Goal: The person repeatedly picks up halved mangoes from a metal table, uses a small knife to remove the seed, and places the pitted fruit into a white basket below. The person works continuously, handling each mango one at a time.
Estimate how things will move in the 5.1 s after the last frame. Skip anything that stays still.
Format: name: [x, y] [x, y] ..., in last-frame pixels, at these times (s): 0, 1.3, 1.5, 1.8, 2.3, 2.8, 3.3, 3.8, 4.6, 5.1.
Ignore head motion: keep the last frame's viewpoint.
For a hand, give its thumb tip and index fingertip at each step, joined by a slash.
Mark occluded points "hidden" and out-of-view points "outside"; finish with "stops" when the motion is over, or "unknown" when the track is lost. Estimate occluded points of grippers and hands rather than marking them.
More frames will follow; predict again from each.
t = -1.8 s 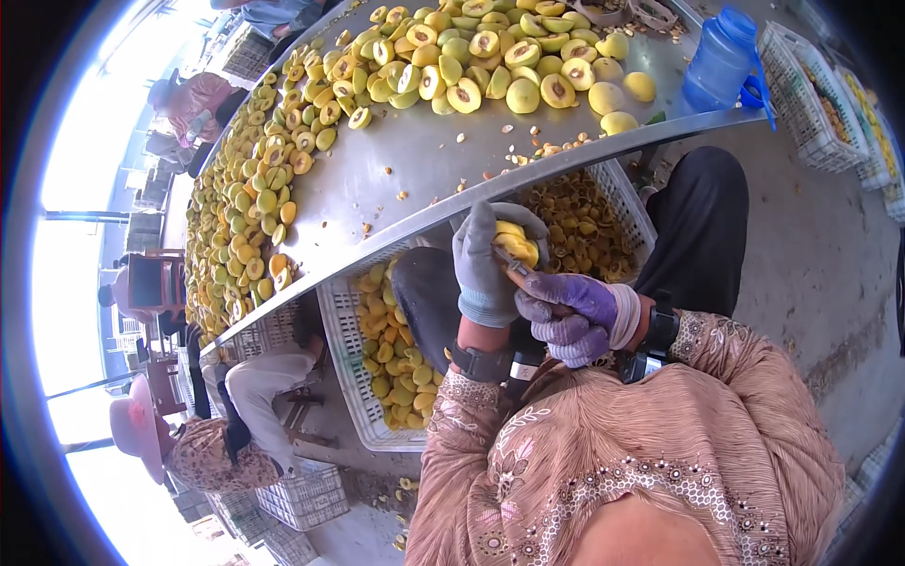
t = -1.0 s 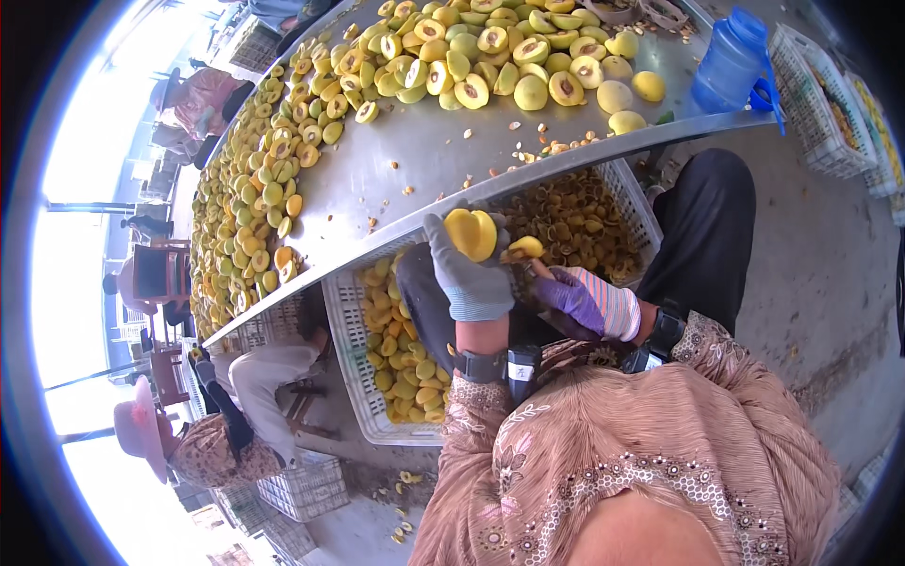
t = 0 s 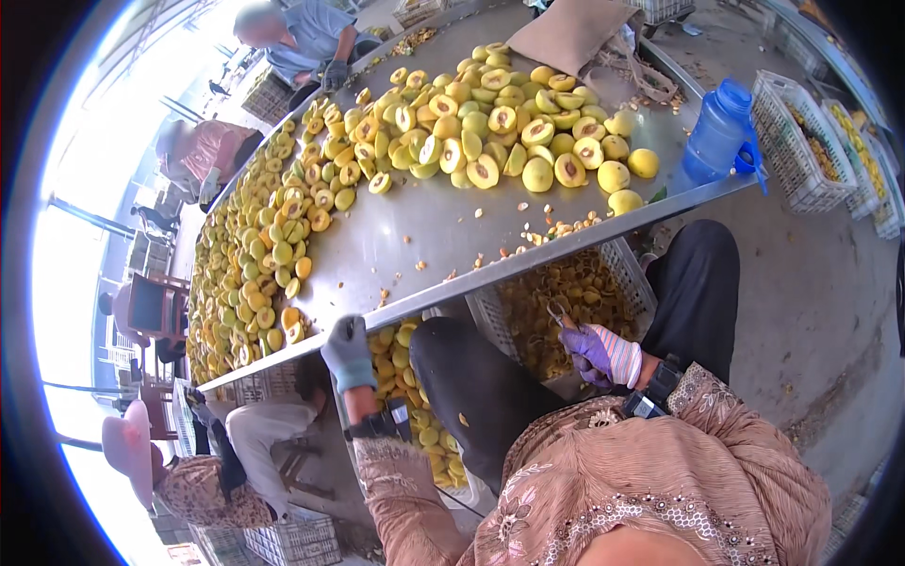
small pitting knife: [564, 320] [527, 305] [504, 338] [504, 339] [509, 351] [531, 349] [530, 341] [529, 353] [547, 337] [556, 338]
yellow mango half: hidden [463, 304] [466, 309] [470, 321] [489, 332] [515, 329] [516, 322] [516, 333] [443, 327] hidden
left hand: [366, 323]/[360, 319] [427, 302]/[456, 266] [429, 306]/[453, 270] [437, 318]/[449, 290] [456, 322]/[478, 303] [482, 309]/[494, 299] [476, 304]/[494, 296] [477, 303]/[502, 302] [403, 315]/[430, 300] [385, 290]/[362, 275]
right hand: [562, 332]/[577, 353] [530, 333]/[534, 349] [503, 357]/[513, 372] [502, 363]/[522, 378] [506, 363]/[513, 387] [525, 375]/[536, 382] [528, 357]/[525, 364] [531, 375]/[528, 390] [550, 342]/[559, 365] [555, 339]/[564, 356]

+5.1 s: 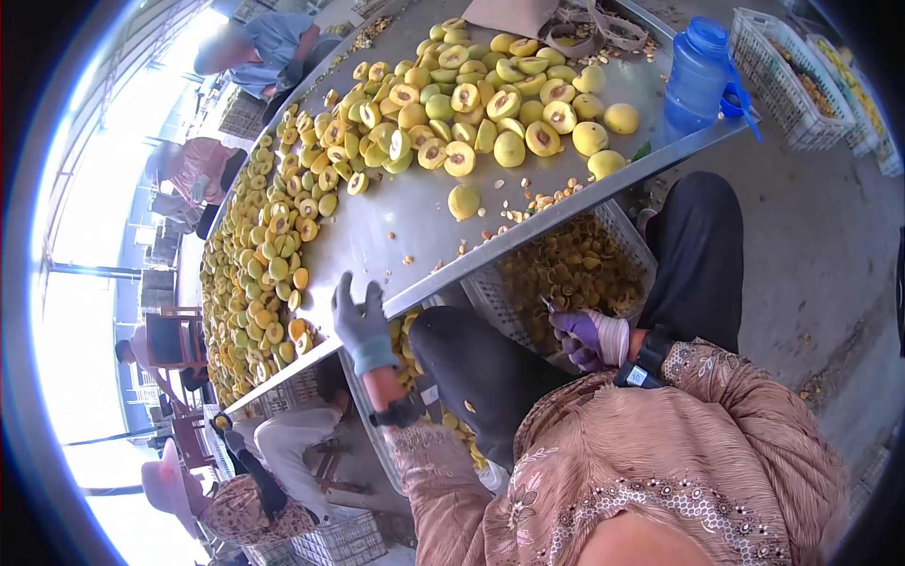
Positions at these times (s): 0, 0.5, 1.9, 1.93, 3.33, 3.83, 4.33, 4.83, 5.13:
small pitting knife: [553, 314] [569, 273] [519, 334] [519, 330] [564, 283] [549, 288] [522, 314] [524, 349] [527, 356]
yellow-green mango half: [464, 201] [446, 203] [516, 306] [518, 303] hidden hidden hidden hidden hidden
yellow mango half: [458, 158] [458, 158] [458, 158] [458, 158] [466, 162] [445, 264] [500, 308] [517, 329] [477, 305]
left hand: [377, 291]/[353, 280] [448, 207]/[443, 182] [457, 275]/[511, 273] [457, 274]/[508, 270] [465, 169]/[452, 142] [426, 254]/[427, 234] [446, 286]/[489, 269] [472, 294]/[519, 290] [428, 292]/[463, 270]
right hand: [552, 315]/[563, 332] [562, 286]/[561, 309] [528, 328]/[545, 363] [530, 328]/[548, 363] [561, 299]/[573, 322] [548, 309]/[555, 334] [524, 338]/[520, 346] [534, 349]/[555, 381] [546, 352]/[562, 380]

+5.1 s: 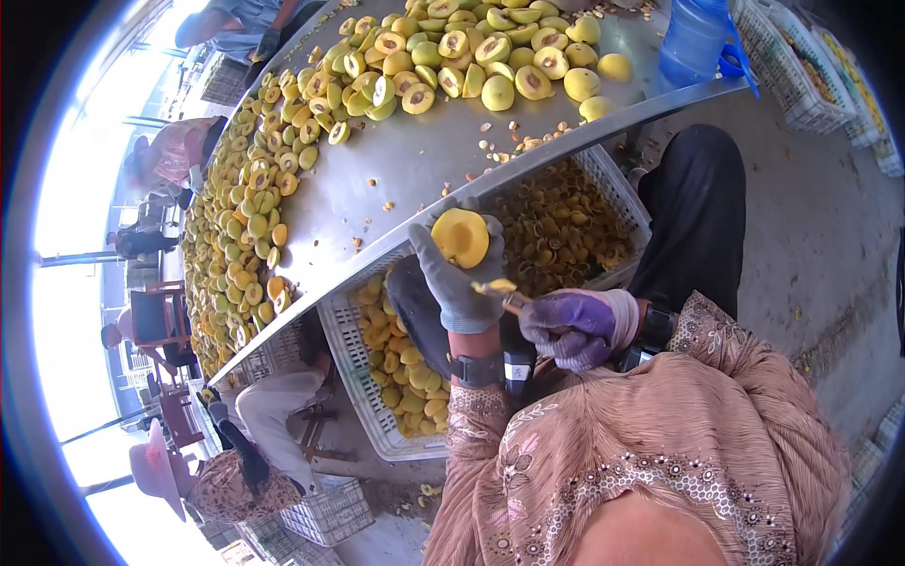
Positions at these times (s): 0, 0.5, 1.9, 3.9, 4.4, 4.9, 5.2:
small pitting knife: [513, 300] [539, 246] [553, 227] [497, 291] [500, 286] [507, 277] [504, 291]
yellow mango half: hidden hidden [395, 165] [460, 271] [465, 266] [479, 252] [489, 256]
left hand: [408, 231]/[446, 207] [352, 300]/[328, 289] [355, 160]/[384, 133] [412, 308]/[402, 203] [423, 291]/[441, 214] [433, 246]/[481, 205] [486, 236]/[497, 217]
right hand: [534, 296]/[551, 327] [539, 271]/[548, 291] [548, 243]/[560, 266] [508, 309]/[536, 356] [513, 305]/[542, 345] [522, 290]/[544, 332] [519, 298]/[550, 338]

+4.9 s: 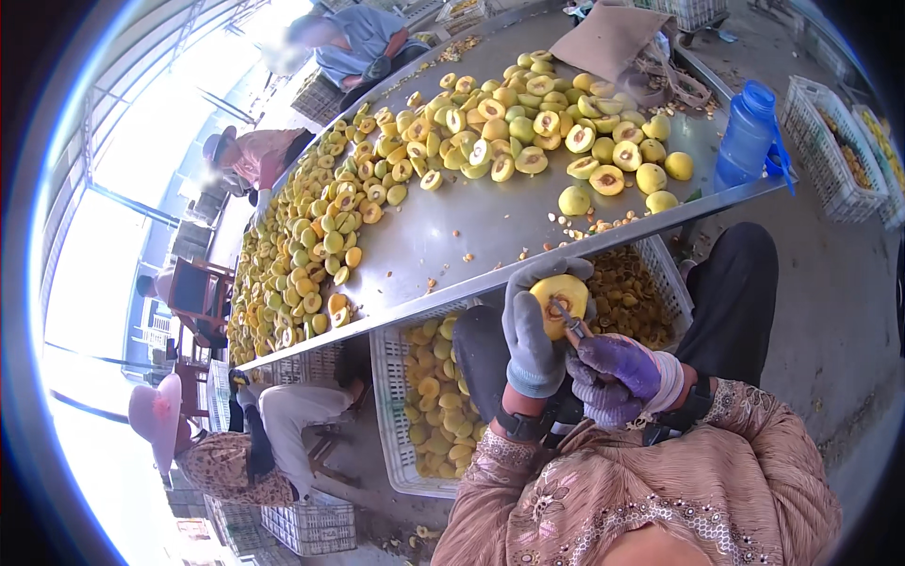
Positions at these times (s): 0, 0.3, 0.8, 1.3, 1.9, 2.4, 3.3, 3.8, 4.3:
small pitting knife: [575, 330] [571, 340] [564, 347] [584, 285] [654, 113] [610, 95] [555, 82] [545, 62] [509, 93]
yellow mango half: [560, 304] [566, 310] [562, 313] [430, 346] hidden hidden hidden hidden hidden
pile of mango halves: [583, 125] [583, 125] [583, 125] [583, 125] [599, 132] [542, 139] [532, 154] [537, 154] [527, 180]
left hand: [529, 291]/[565, 268] [568, 292]/[576, 280] [521, 279]/[563, 280] [431, 327]/[419, 321] [435, 291]/[418, 283] [459, 274]/[450, 272] [463, 278]/[461, 277] stops
right hand: [586, 341]/[596, 381] [583, 348]/[601, 385] [578, 347]/[598, 382] [586, 306]/[595, 317] [641, 121]/[652, 117] [605, 107]/[610, 96] [558, 86]/[566, 84] [544, 73]/[547, 66] [504, 102]/[503, 96]

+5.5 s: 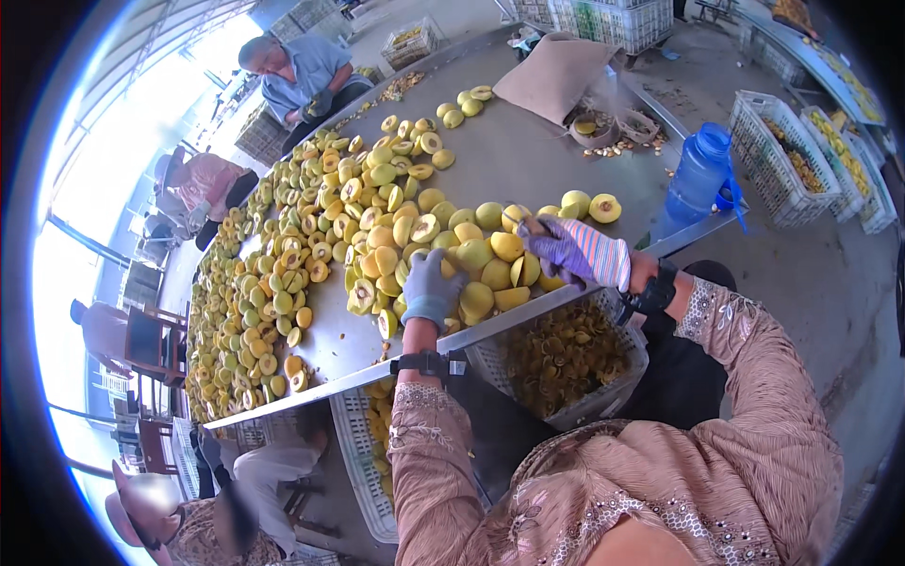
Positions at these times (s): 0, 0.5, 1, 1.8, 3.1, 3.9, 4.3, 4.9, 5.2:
small pitting knife: [534, 226] [526, 356] [511, 380] [520, 384] [531, 400] [548, 366] [538, 349] [526, 378] [524, 387]
yellow mango half: [444, 265] [448, 329] [484, 364] [495, 365] [501, 351] hidden hidden hidden hidden
yellow-green mango half: hidden hidden hidden hidden hidden hidden [446, 334] [495, 364] [497, 365]
left hand: [460, 272]/[438, 248] [409, 328]/[433, 298] [432, 354]/[471, 333] [450, 362]/[478, 339] [460, 334]/[492, 328] [447, 305]/[429, 282] [467, 338]/[442, 319] [449, 356]/[489, 334] [455, 354]/[487, 340]
right hand: [523, 239]/[522, 238] [529, 375]/[533, 380] [516, 400]/[517, 404] [523, 409]/[510, 404] [547, 393]/[560, 421] [547, 378]/[559, 390] [554, 374]/[549, 389] [527, 400]/[525, 410] [524, 411]/[518, 411]

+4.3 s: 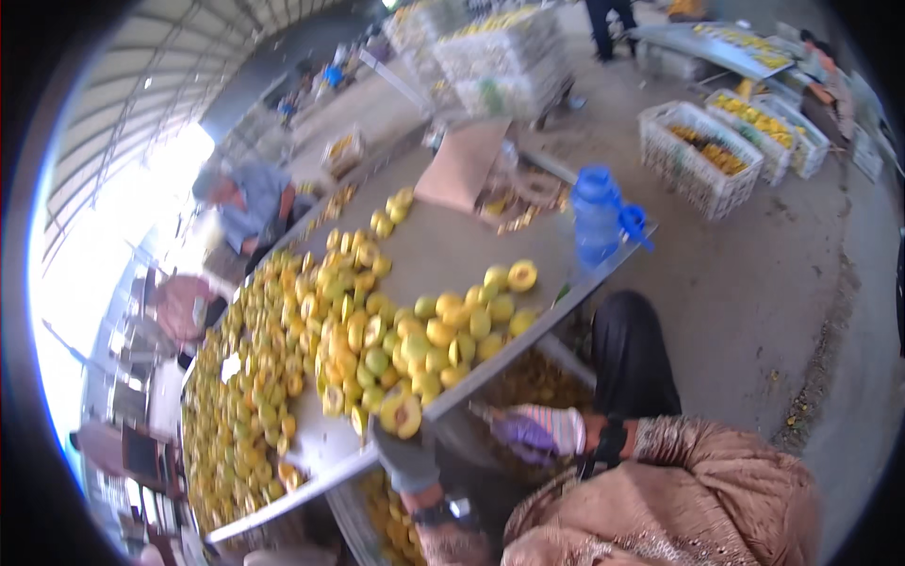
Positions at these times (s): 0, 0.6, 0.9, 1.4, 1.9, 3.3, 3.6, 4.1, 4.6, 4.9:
small pitting knife: [484, 412] [472, 437] [473, 445] [473, 451] [499, 435] [471, 466] [473, 463] [479, 463] [501, 427] [506, 415]
yellow-green mango half: [400, 415] [445, 431] [448, 432] [448, 436] [465, 424] [452, 447] [449, 448] [463, 447] [425, 467] [397, 506]
left hand: [419, 415]/[394, 404] [402, 431]/[436, 408] [408, 429]/[436, 413] [403, 440]/[432, 417] [433, 426]/[440, 415] [423, 434]/[444, 431] [412, 434]/[444, 425] [423, 428]/[463, 425] [391, 453]/[423, 447] [378, 493]/[384, 490]
right hand: [502, 430]/[504, 444] [477, 455]/[481, 464] [476, 464]/[476, 467] [472, 472]/[466, 460] [495, 457]/[489, 456] [486, 484]/[499, 494] [479, 479]/[495, 494] [480, 474]/[492, 489] [502, 427]/[513, 444] [509, 425]/[520, 442]

